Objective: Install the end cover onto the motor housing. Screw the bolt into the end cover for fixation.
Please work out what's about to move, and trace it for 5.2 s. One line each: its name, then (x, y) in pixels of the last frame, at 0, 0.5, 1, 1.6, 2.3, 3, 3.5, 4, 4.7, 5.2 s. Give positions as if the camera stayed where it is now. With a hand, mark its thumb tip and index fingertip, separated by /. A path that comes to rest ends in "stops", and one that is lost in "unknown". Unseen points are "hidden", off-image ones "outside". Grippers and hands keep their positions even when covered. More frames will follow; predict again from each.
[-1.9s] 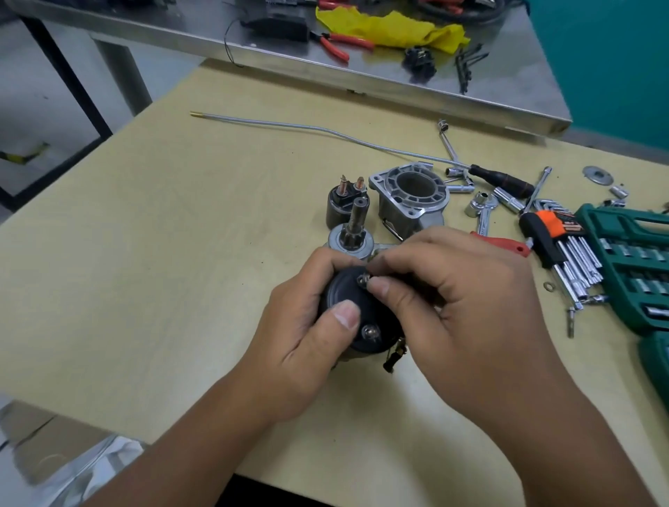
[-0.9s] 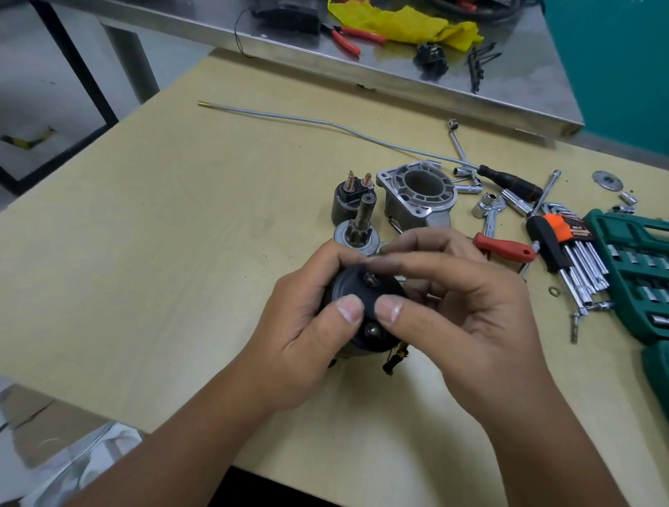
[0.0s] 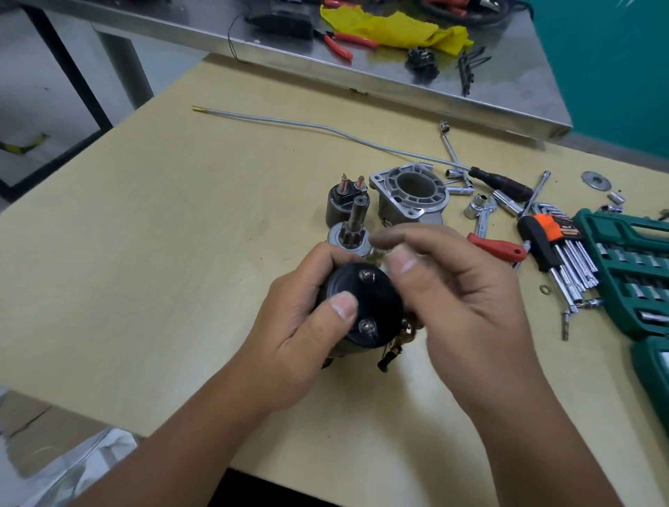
black motor housing with end cover: (361, 308) (357, 316) (403, 340) (428, 382) (396, 281) (347, 234) (348, 232) (349, 227) (348, 231) (337, 229)
screwdriver with clear red handle: hidden hidden hidden (455, 291) (455, 291) (464, 294) (499, 308) (509, 327) stops
left hand: (350, 288)/(370, 269) (404, 370)/(376, 265) (400, 371)/(409, 296) (412, 343)/(422, 321) (400, 317)/(405, 250) (377, 266)/(362, 192) (374, 262)/(362, 186) (374, 261)/(363, 184) (367, 260)/(367, 184) (357, 258)/(357, 189)
right hand: (397, 250)/(371, 257) (367, 264)/(376, 273) (430, 304)/(444, 326) (456, 349)/(465, 392) (499, 247)/(488, 271) (454, 298)/(448, 276) (502, 272)/(489, 252) (471, 269)/(473, 273) (454, 261)/(451, 261) (390, 264)/(410, 213)

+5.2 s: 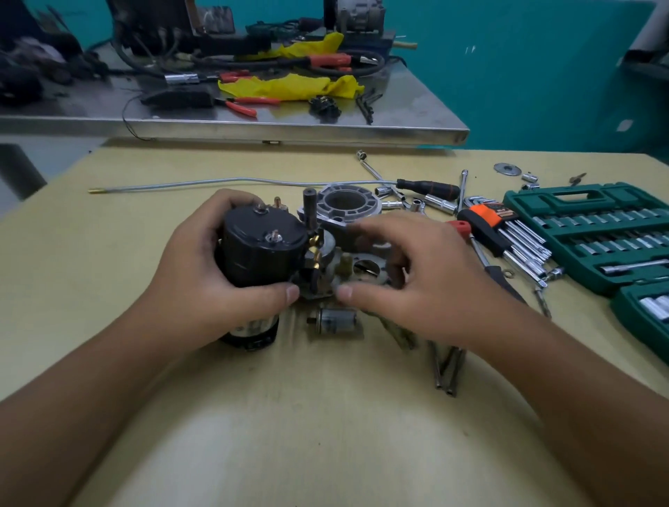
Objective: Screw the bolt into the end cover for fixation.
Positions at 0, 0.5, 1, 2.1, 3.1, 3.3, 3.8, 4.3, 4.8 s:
black motor housing with end cover: (261, 263) (156, 233) (155, 228) (164, 226) (133, 211) (150, 216) (198, 232) (254, 251) (267, 249)
pinion drive shaft with mounting plate: (319, 253) (313, 245) (320, 193) (320, 251) (240, 273) (220, 255) (173, 215) stops
cast aluminium nose housing: (348, 211) (348, 211) (348, 211) (348, 211) (348, 211) (348, 211) (348, 211) (358, 218) (344, 187)
left hand: (296, 292)/(273, 213) (194, 238)/(160, 184) (193, 226)/(155, 181) (183, 219)/(138, 176) (177, 209)/(120, 166) unknown
right hand: (339, 289)/(346, 230) (292, 269)/(304, 217) (280, 224)/(310, 168) (420, 273)/(434, 258) (214, 337)/(224, 257) unknown

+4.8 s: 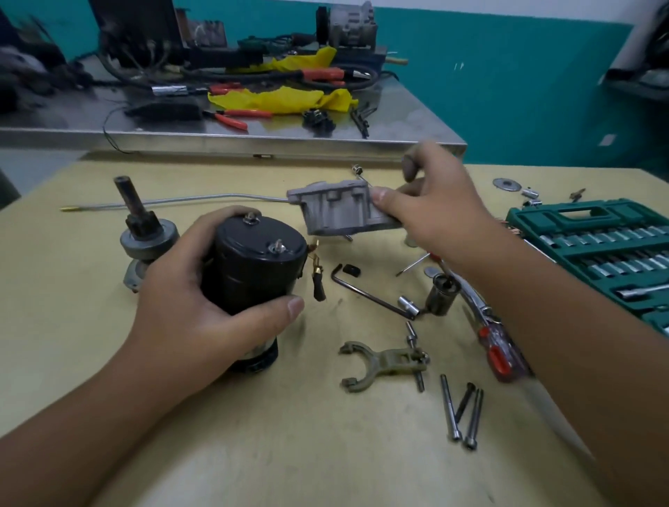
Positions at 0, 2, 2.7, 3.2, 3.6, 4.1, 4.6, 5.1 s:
black motor housing with end cover: (256, 282) hidden hidden (292, 274) (306, 276) (311, 281) stops
cast aluminium nose housing: (343, 207) (329, 224) stops
screwdriver with clear red handle: (499, 352) (520, 366) (589, 339) (618, 353) stops
screwdriver with solid red handle: (439, 258) hidden (614, 340) (611, 334) stops
black-handled nut driver: (528, 335) (528, 335) (528, 335) (572, 355) (554, 322) stops
beige plastic fork lever: (382, 363) (382, 363) (382, 363) (382, 363) (390, 360) (463, 344) (470, 342) (477, 340)
right hand: (371, 190)/(404, 183) (475, 338)/(508, 319) (528, 316)/(556, 316) (494, 304)/(530, 300) (411, 359)/(402, 343) (482, 352)/(465, 326) (431, 373)/(433, 360) (466, 355)/(453, 335)

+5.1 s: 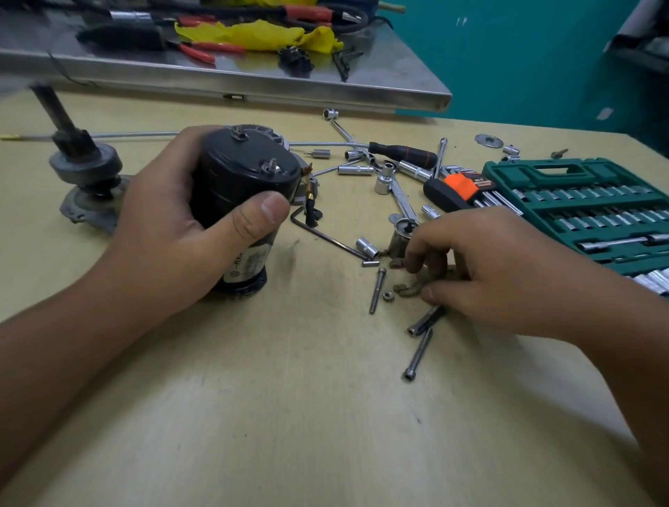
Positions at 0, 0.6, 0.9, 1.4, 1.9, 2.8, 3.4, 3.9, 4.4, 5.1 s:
black motor housing with end cover: (246, 201) (242, 198) (257, 209) (269, 214) (267, 211) (260, 199) (262, 202) (259, 205) stops
beige plastic fork lever: (426, 278) hidden hidden hidden (412, 264) stops
small hex nut: (388, 296) (368, 261) (369, 206) (309, 169) (239, 140) (250, 136) (256, 134) (253, 131) (250, 127) (246, 128)
left hand: (275, 193)/(258, 135) (275, 194)/(261, 133) (296, 219)/(271, 142) (330, 235)/(276, 149) (323, 236)/(281, 130) (318, 215)/(285, 123) (317, 221)/(285, 125) (313, 226)/(283, 134) (310, 220)/(279, 130) (308, 223)/(276, 120)
right hand: (417, 295)/(405, 275) (374, 254)/(364, 265) (369, 204)/(372, 227) (318, 167)/(318, 196) (242, 124)/(254, 149) (268, 135)/(249, 139) (260, 131)/(257, 137) (261, 141)/(278, 149) (264, 153)/(267, 144) (267, 149)/(258, 136)

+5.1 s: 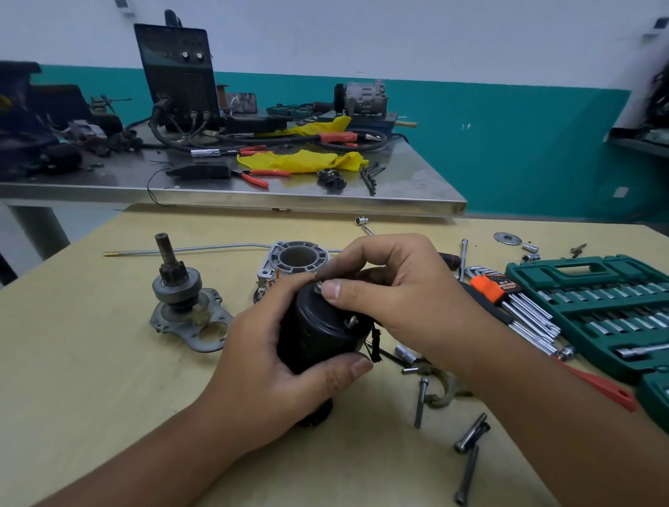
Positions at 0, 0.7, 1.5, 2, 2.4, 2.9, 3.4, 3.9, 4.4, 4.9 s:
black motor housing with end cover: (322, 335) (321, 346) (325, 349) (323, 347) (322, 345) (323, 352) stops
small hex nut: (320, 285) hidden hidden (329, 295) (330, 297) (330, 298) (330, 300) (332, 300) hidden hidden
left hand: (364, 353)/(337, 270) (354, 356)/(347, 278) (352, 352)/(354, 277) (352, 352)/(349, 285) (351, 352)/(347, 284) (354, 357)/(351, 307) (350, 362)/(350, 292) (349, 362)/(350, 285) (341, 376)/(343, 291) (348, 375)/(342, 290)
right hand: (329, 290)/(322, 279) (316, 288)/(331, 290) (330, 291)/(321, 285) (335, 291)/(325, 288) (329, 292)/(334, 295) (299, 287)/(333, 291) (338, 299)/(319, 292) (345, 290)/(325, 288) (331, 297)/(336, 298) (314, 293)/(330, 298)

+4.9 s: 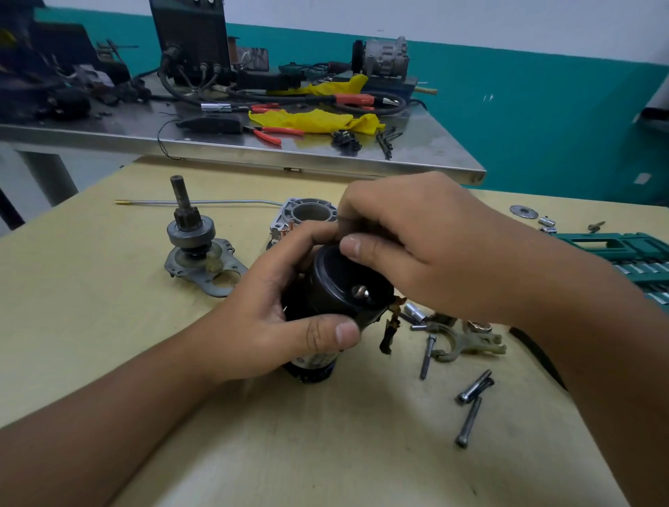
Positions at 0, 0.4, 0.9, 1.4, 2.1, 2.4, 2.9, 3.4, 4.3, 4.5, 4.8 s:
left hand: (364, 317)/(359, 239) (361, 308)/(356, 239) (373, 313)/(362, 240) (369, 310)/(357, 239) (372, 310)/(361, 232) (370, 317)/(351, 222) (368, 319)/(354, 225) (370, 319)/(341, 220) stops
right hand: (334, 234)/(349, 242) (325, 236)/(350, 240) (331, 232)/(373, 249) (317, 226)/(364, 256) (302, 210)/(353, 261) (313, 215)/(350, 241) (351, 244)/(354, 236) (354, 246)/(345, 234) (360, 259)/(345, 238) (345, 256)/(350, 245) (357, 241)/(341, 238)

